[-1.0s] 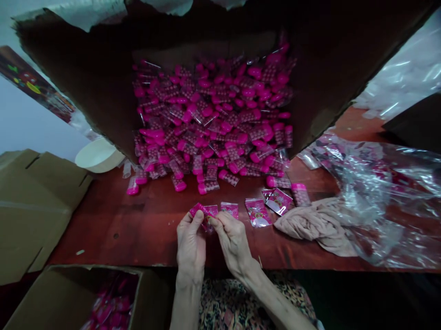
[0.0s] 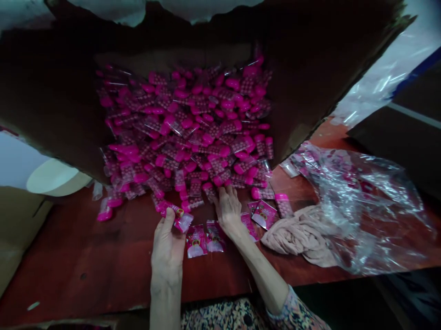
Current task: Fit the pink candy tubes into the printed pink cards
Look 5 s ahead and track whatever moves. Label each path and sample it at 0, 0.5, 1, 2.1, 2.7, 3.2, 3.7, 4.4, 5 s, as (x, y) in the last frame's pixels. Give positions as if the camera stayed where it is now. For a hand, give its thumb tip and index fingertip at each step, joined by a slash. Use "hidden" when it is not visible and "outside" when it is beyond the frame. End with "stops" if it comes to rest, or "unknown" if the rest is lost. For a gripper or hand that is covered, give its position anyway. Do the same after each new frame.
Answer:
printed pink card sleeve: (176, 216) (177, 208) (188, 205) (195, 206) (199, 204) (197, 194) (196, 201) (190, 205) (191, 207)
pink-capped candy tube: (226, 187) (206, 215) (205, 220) (208, 226) (213, 219) (209, 214) (210, 221) (202, 225) (203, 226)
left hand: (172, 206)/(171, 210) (170, 199)/(174, 202) (183, 197)/(188, 205) (201, 212)/(202, 204) (209, 207)/(218, 208) (205, 204)/(218, 203) (208, 209)/(217, 205) (198, 210)/(206, 208) (199, 216)/(206, 209)
right hand: (214, 195)/(214, 195) (208, 220)/(212, 219) (205, 224)/(208, 222) (213, 230)/(209, 219) (215, 224)/(214, 216) (212, 219)/(207, 229) (215, 219)/(210, 233) (207, 226)/(202, 242) (209, 225)/(202, 238)

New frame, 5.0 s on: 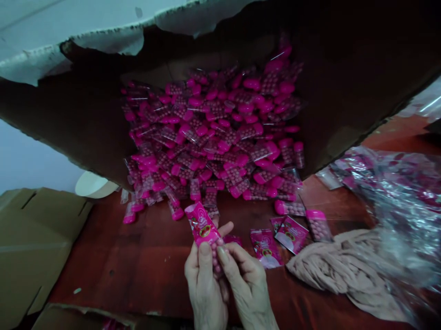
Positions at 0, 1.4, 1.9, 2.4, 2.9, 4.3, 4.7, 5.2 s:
printed pink card sleeve: (202, 225) (197, 228) (194, 232) (192, 232) (190, 233) (185, 241) (190, 244) (162, 260)
pink-capped candy tube: (213, 251) (206, 251) (204, 253) (203, 254) (204, 254) (198, 258) (201, 256) (175, 269)
left hand: (210, 238)/(218, 228) (196, 239)/(202, 230) (193, 242)/(201, 231) (193, 236)/(206, 232) (191, 237)/(210, 234) (186, 244)/(199, 237) (194, 247)/(207, 241) (167, 263)/(175, 260)
right hand: (220, 250)/(213, 262) (213, 256)/(207, 263) (211, 256)/(206, 264) (203, 267)/(199, 260) (208, 266)/(201, 262) (198, 269)/(194, 275) (197, 263)/(199, 270) (227, 264)/(230, 259)

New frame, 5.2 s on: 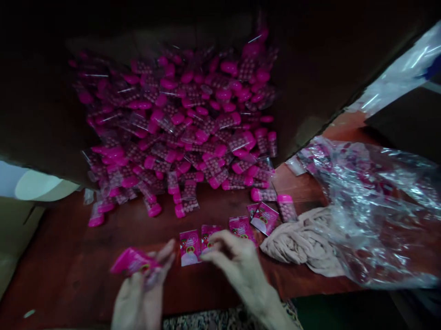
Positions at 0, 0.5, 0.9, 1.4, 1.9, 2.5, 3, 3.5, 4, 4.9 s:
printed pink card sleeve: (210, 236) (211, 237) (211, 239) (212, 241) (215, 245) (208, 239) (204, 239) (193, 226) (198, 227) (203, 218)
pink-capped candy tube: (287, 208) (287, 208) (287, 208) (287, 208) (287, 208) (287, 206) (259, 202) (231, 241) (218, 244) (225, 240)
pink-capped candy tube: (264, 194) (264, 194) (264, 194) (264, 194) (264, 194) (264, 194) (237, 204) (232, 209) stops
left hand: (138, 266)/(149, 260) (55, 314)/(77, 297) (192, 244)/(198, 244) (208, 236)/(206, 235) (211, 238)/(208, 238) (200, 226)/(198, 225) (191, 223)/(189, 225) (181, 217)/(184, 219) (186, 218)/(191, 222) (213, 227)/(213, 218)
right hand: (205, 255)/(208, 250) (207, 248)/(210, 243) (216, 248)/(211, 250) (212, 250)/(214, 248) (221, 250)/(219, 269) (290, 209)/(291, 208) (266, 208)/(256, 193) (232, 253)/(233, 238) (219, 253)/(218, 243) (225, 251)/(224, 239)

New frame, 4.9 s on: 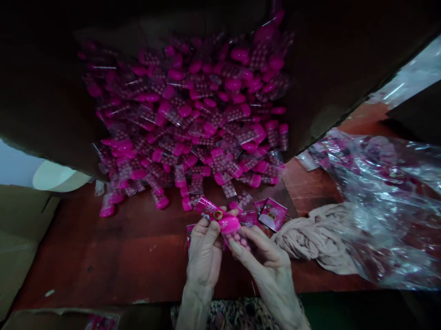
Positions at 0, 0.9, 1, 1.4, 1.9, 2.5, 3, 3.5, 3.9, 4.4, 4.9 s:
printed pink card sleeve: (211, 211) (212, 214) (213, 214) (206, 227) (217, 216) (219, 218) (212, 218) (208, 221) (199, 237) (198, 230) (204, 222)
pink-capped candy tube: (233, 233) (232, 232) (232, 232) (228, 246) (232, 235) (233, 239) (225, 238) (223, 237) (217, 250) (217, 245) (221, 240)
left hand: (222, 220)/(221, 211) (227, 220)/(230, 215) (227, 219)/(231, 220) (220, 235)/(228, 235) (224, 228)/(234, 230) (230, 230)/(242, 230) (218, 226)/(230, 222) (209, 225)/(213, 216) (194, 232)/(199, 229) (180, 236)/(180, 210) (212, 233)/(213, 231)
right hand: (234, 244)/(233, 232) (231, 242)/(227, 228) (230, 241)/(227, 228) (226, 255)/(221, 234) (232, 241)/(225, 230) (231, 248)/(222, 246) (226, 248)/(218, 251) (225, 249)/(222, 221) (222, 253)/(213, 236) (222, 243)/(212, 231) (217, 245)/(216, 252)

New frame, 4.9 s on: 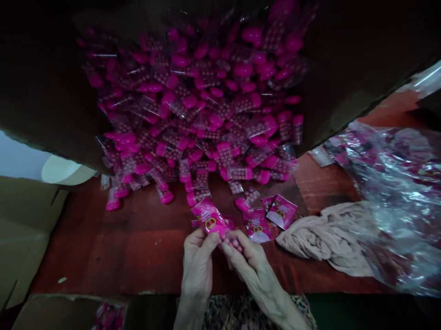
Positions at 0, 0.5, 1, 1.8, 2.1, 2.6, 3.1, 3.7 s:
printed pink card sleeve: (209, 218) (209, 217) (203, 212) (201, 216) (199, 216) (195, 219) (193, 219) (195, 222)
pink-capped candy tube: (228, 238) (226, 237) (218, 232) (216, 237) (214, 238) (210, 239) (208, 238) (208, 235)
left hand: (219, 230)/(219, 228) (215, 225)/(224, 222) (212, 221)/(220, 220) (207, 225)/(217, 220) (202, 227)/(208, 218) (200, 226)/(207, 217) (192, 222)/(204, 217) (195, 226)/(205, 218)
right hand: (223, 243)/(222, 250) (222, 240)/(218, 246) (218, 241)/(216, 252) (220, 241)/(214, 249) (217, 244)/(213, 255) (211, 244)/(212, 261) (211, 242)/(211, 259) (208, 240)/(204, 248)

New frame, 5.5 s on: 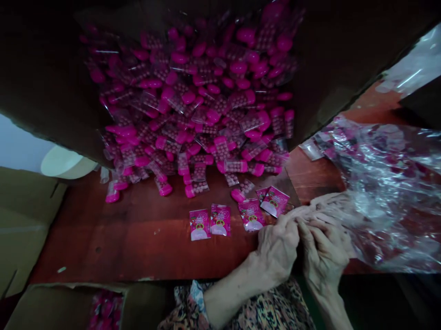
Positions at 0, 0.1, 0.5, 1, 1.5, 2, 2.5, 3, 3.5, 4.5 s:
printed pink card sleeve: (199, 225) (199, 225) (196, 224) (197, 226) (197, 228) (197, 225) (201, 222) (200, 222) (196, 208) (203, 203)
pink-capped candy tube: (242, 192) (242, 192) (242, 192) (242, 192) (242, 192) (242, 192) (242, 192) (240, 193) (236, 219) (230, 216)
left hand: (294, 234)/(299, 230) (279, 233)/(285, 235) (163, 239)/(164, 236) (177, 234)/(181, 233) (198, 227)/(196, 225) (200, 227)/(196, 222) (201, 214)/(198, 214) (201, 215)/(197, 213) (193, 199)/(194, 204) (215, 206)/(207, 203)
right hand: (304, 228)/(298, 229) (303, 225)/(298, 223) (195, 233)/(193, 234) (198, 229)/(197, 236) (199, 237)/(202, 230) (208, 231)/(204, 237) (281, 201)/(274, 198) (236, 192)/(244, 180) (240, 214)/(249, 208) (227, 216)/(241, 214)

